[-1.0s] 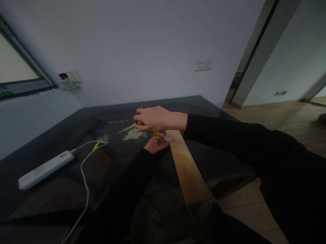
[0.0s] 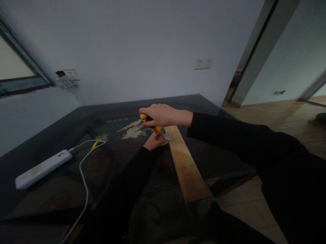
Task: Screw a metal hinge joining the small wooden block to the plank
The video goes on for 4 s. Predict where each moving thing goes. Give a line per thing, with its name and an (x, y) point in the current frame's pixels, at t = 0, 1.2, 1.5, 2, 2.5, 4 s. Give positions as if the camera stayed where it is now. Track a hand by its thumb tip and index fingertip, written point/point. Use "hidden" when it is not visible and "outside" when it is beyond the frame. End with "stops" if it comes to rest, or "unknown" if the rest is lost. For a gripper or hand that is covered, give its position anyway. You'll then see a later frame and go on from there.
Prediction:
yellow and black screwdriver: (154, 127) (170, 109) (205, 124) (215, 131) (215, 132) (217, 133)
small wooden block: (160, 140) (161, 140) (163, 140) (165, 139) (166, 139) (168, 139)
left hand: (168, 141)/(164, 136) (166, 140)/(162, 134) (165, 136)/(161, 131) (167, 138)/(166, 133) (167, 137)/(167, 133) (186, 156)/(178, 146)
right hand: (142, 125)/(142, 119) (171, 103)/(176, 98) (213, 123)/(214, 123) (217, 134)/(213, 132) (216, 137)/(212, 134) (193, 154)/(191, 143)

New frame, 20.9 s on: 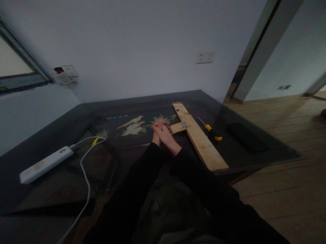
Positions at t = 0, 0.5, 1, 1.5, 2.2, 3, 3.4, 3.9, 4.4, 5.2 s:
long wooden plank: (196, 133) (196, 133) (196, 133) (196, 135) (196, 135) (182, 141) (178, 146) stops
small wooden block: (177, 128) (177, 128) (177, 128) (179, 127) (178, 127) (166, 130) (163, 136) stops
small metal hinge: (184, 125) (184, 125) (184, 125) (184, 125) (184, 125) (172, 128) (167, 134) stops

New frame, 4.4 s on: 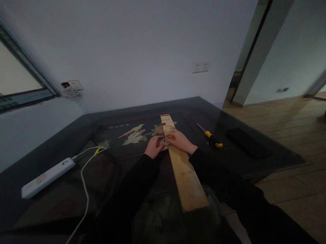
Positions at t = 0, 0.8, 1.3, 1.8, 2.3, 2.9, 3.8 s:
left hand: (163, 143)/(163, 138) (167, 149)/(166, 140) (167, 149)/(166, 140) (165, 153)/(162, 140) (165, 151)/(162, 140) stops

